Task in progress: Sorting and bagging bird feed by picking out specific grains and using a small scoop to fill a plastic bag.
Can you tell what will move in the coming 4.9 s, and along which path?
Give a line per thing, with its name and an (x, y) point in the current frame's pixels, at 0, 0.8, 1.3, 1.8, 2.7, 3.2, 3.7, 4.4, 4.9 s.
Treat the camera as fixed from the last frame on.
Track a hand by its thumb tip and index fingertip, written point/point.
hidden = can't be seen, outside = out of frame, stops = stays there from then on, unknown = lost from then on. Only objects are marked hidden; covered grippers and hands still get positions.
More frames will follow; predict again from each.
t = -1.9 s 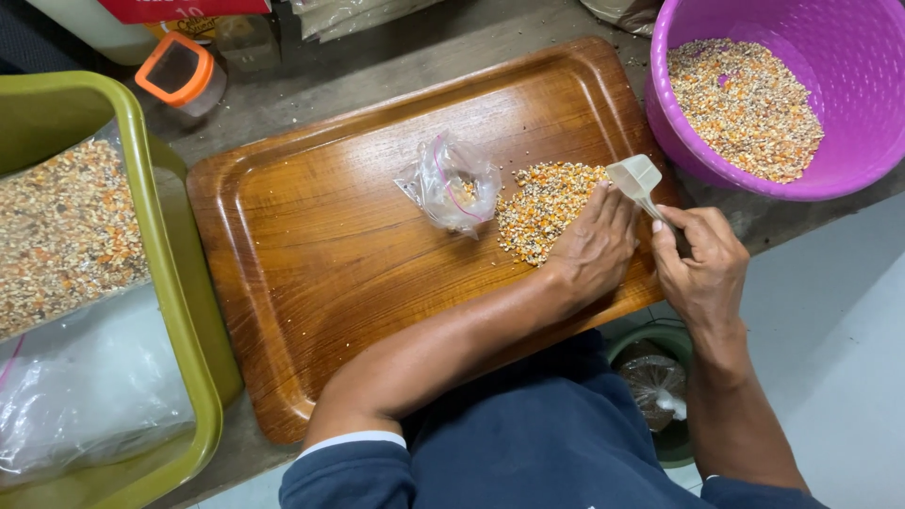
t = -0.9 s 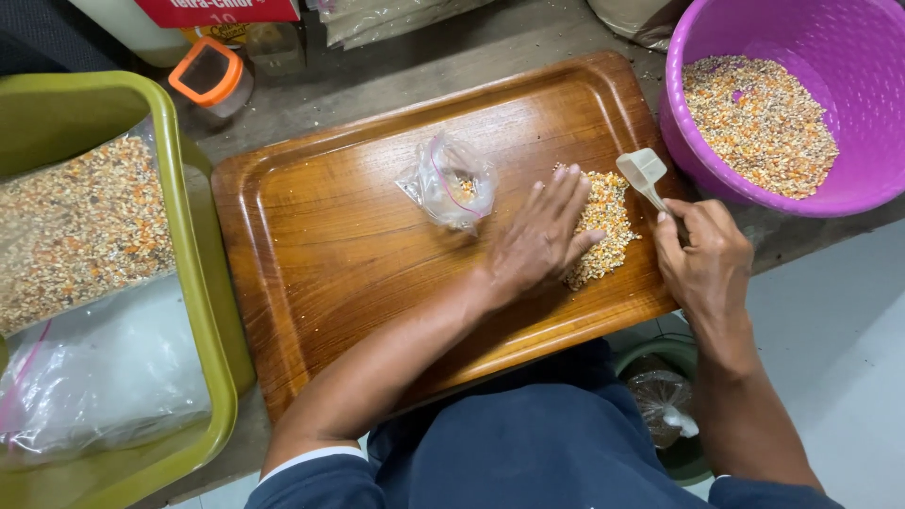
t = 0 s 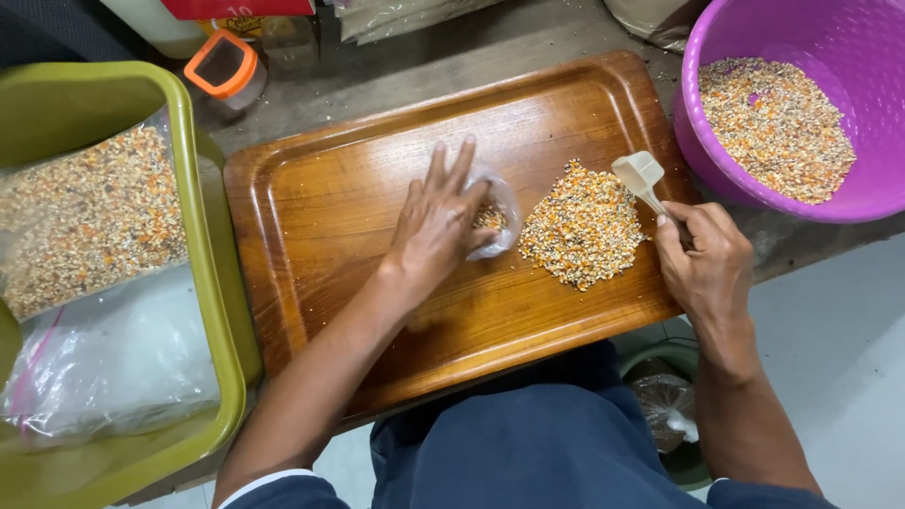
small translucent plastic scoop: (641, 177) (629, 191) (637, 197) (505, 186) (599, 147) (600, 198) (598, 194) (508, 195) (581, 147)
small clear plastic bag of grain: (486, 215) (502, 210) (502, 210) (487, 211) (486, 201) (486, 201) (486, 201) (481, 203) (468, 191)
pile of mixed bird feed grains: (583, 226) (590, 219) (581, 219) (581, 219) (581, 219) (589, 231) (567, 238) stops
left hand: (490, 236)/(485, 196) (610, 288)/(600, 218) (522, 234)/(517, 184) (510, 246)/(480, 121) (577, 281)/(579, 223) (588, 294)/(588, 232) (513, 244)/(496, 160) (491, 241)/(463, 175) (480, 227)/(443, 163)
right hand: (669, 217)/(663, 207) (650, 230)/(646, 221) (668, 229)/(658, 228) (548, 225)/(543, 214) (635, 177)/(630, 166) (640, 224)/(633, 216) (639, 223)/(630, 228) (563, 202)/(551, 201) (627, 175)/(618, 167)

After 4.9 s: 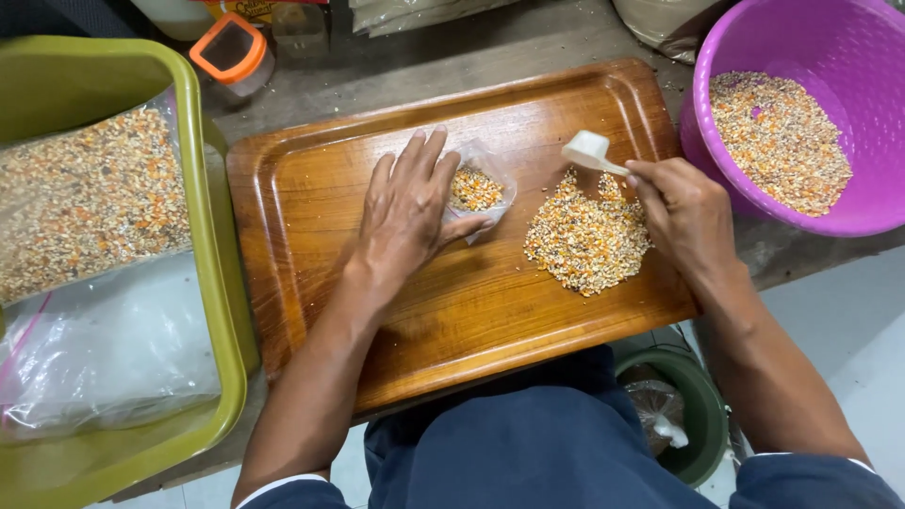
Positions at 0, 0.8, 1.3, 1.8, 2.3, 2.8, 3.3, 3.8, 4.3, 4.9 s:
small translucent plastic scoop: (590, 153) (572, 163) (617, 181) (657, 193) (619, 216) (596, 203) (500, 172) (588, 166) (644, 203) (636, 231)
pile of mixed bird feed grains: (588, 236) (594, 233) (618, 236) (621, 231) (614, 234) (575, 249) (575, 249) (575, 249) (608, 236) (601, 234)
left hand: (489, 228)/(454, 162) (571, 276)/(556, 208) (601, 243)/(575, 179) (597, 269)/(578, 202) (611, 275)/(602, 213) (573, 301)/(562, 232) (566, 301)/(552, 236) (541, 284)/(537, 227) (578, 287)/(575, 227) (602, 293)/(599, 232)
right hand: (634, 182)/(626, 174) (613, 184)/(618, 177) (649, 216)/(657, 217) (670, 241)/(673, 231) (636, 254)/(629, 250) (625, 242)/(618, 243) (556, 206)/(549, 198) (624, 204)/(630, 196) (675, 250)/(671, 231) (641, 278)/(641, 269)

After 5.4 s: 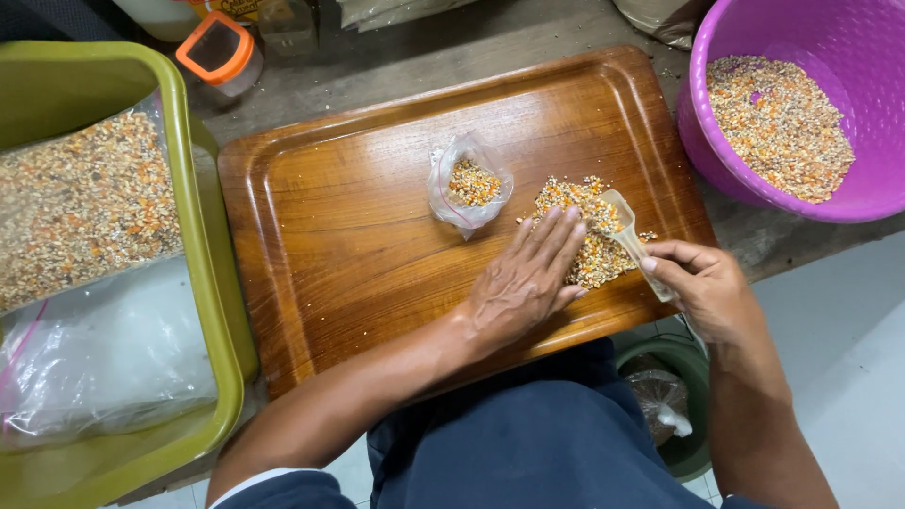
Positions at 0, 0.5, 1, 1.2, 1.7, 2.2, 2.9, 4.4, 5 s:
small translucent plastic scoop: (615, 218) (525, 168) (613, 140) (674, 161) (705, 179) (691, 182) (682, 182) (614, 186) (609, 201)
pile of mixed bird feed grains: (591, 236) (566, 242) (588, 233) (603, 234) (575, 220) (572, 217) (576, 215) (605, 217) (566, 232)
left hand: (583, 289)/(584, 227) (545, 297)/(541, 234) (588, 284)/(554, 198) (614, 290)/(588, 193) (668, 292)/(682, 245) (648, 253)/(658, 213) (652, 288)/(663, 232) (606, 250)/(580, 186) (555, 237)/(565, 195)
right hand: (642, 261)/(633, 250) (557, 220)/(552, 202) (626, 196)/(627, 182) (683, 213)/(685, 200) (706, 228)/(708, 219) (695, 231)/(696, 221) (688, 231)/(690, 218) (632, 233)/(631, 223) (637, 240)/(625, 235)

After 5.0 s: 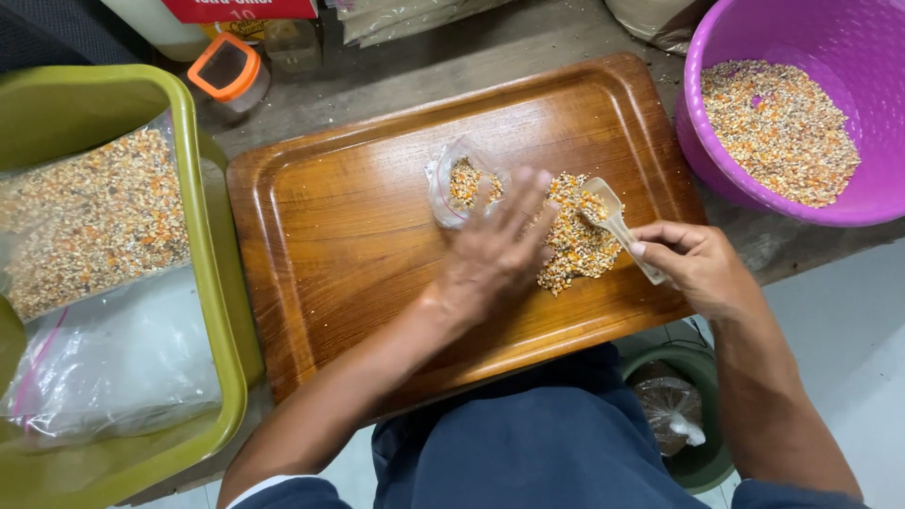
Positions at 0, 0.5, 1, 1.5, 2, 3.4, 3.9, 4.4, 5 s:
small translucent plastic scoop: (604, 208) (491, 170) (496, 124) (472, 133) (469, 125) (580, 137) (580, 195) (639, 197) (601, 222)
left hand: (550, 245)/(558, 203) (490, 230)/(454, 165) (445, 193)/(444, 182) (422, 189)/(420, 164) (436, 184)/(444, 179) (555, 278)/(542, 221) (559, 278)/(543, 218) (577, 283)/(560, 222) (589, 276)/(586, 216)
right hand: (632, 247)/(621, 242) (539, 211)/(530, 202) (534, 163)/(543, 153) (497, 170)/(513, 185) (491, 183)/(505, 182) (615, 164)/(620, 161) (630, 211)/(622, 195) (650, 240)/(659, 237) (624, 253)/(620, 253)

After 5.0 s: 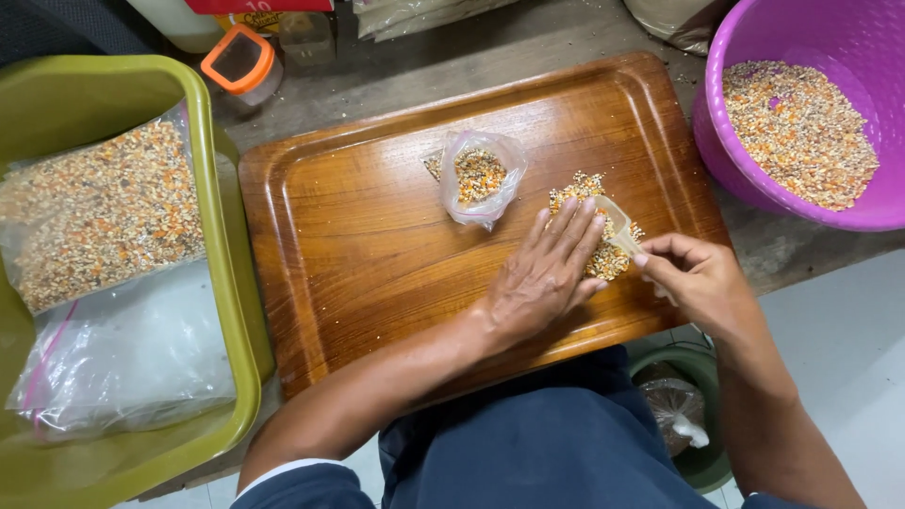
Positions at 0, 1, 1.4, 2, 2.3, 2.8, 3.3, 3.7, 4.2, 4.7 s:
small translucent plastic scoop: (614, 225) (522, 158) (509, 168) (597, 146) (596, 158) (628, 157) (597, 209) (601, 207) (505, 166) (587, 146)
pile of mixed bird feed grains: (598, 230) (555, 249) (555, 249) (555, 249) (555, 249) (599, 230) (595, 239) (579, 246) stops
left hand: (602, 279)/(601, 218) (470, 155)/(476, 141) (462, 178)/(467, 145) (506, 176)/(504, 145) (578, 280)/(574, 225) (596, 274)/(569, 210) (603, 285)/(589, 219) (581, 275)/(571, 246) (555, 276)/(554, 234) (558, 277)/(559, 237)
right hand: (637, 256)/(632, 257) (556, 199)/(560, 195) (554, 197)/(564, 209) (628, 185)/(638, 180) (634, 189)/(640, 184) (656, 196)/(659, 189) (628, 243)/(623, 236) (643, 237)/(636, 241) (549, 195)/(558, 193) (626, 177)/(622, 170)

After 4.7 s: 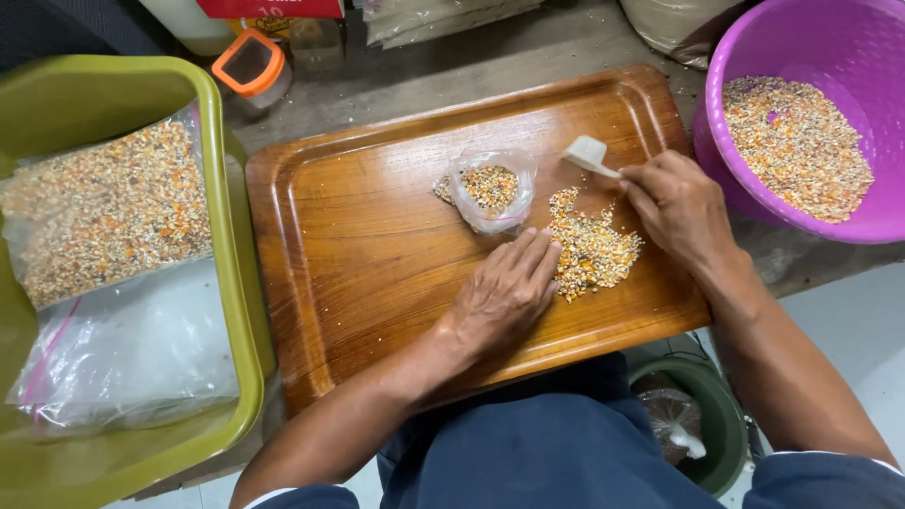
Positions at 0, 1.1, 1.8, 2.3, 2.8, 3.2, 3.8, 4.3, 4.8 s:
small translucent plastic scoop: (588, 156) (590, 189) (674, 237) (608, 242) (609, 221) (523, 160) (516, 161) (518, 196) (613, 156)
small clear plastic bag of grain: (489, 189) (489, 189) (489, 189) (489, 189) (489, 189) (489, 189) (489, 189) (483, 179) (481, 166)
left hand: (559, 283)/(561, 244) (585, 270)/(555, 205) (589, 291)/(573, 230) (601, 299)/(588, 238) (571, 289)/(557, 229) (570, 290)/(555, 231) (487, 170)/(484, 138) (451, 148)/(452, 138) (533, 208)/(528, 213)
right hand: (627, 186)/(622, 179) (630, 216)/(634, 203) (677, 285)/(686, 285) (612, 283)/(617, 280) (634, 264)/(629, 253) (550, 198)/(553, 194) (570, 179)/(569, 185) (581, 188)/(567, 200) (649, 190)/(647, 176)

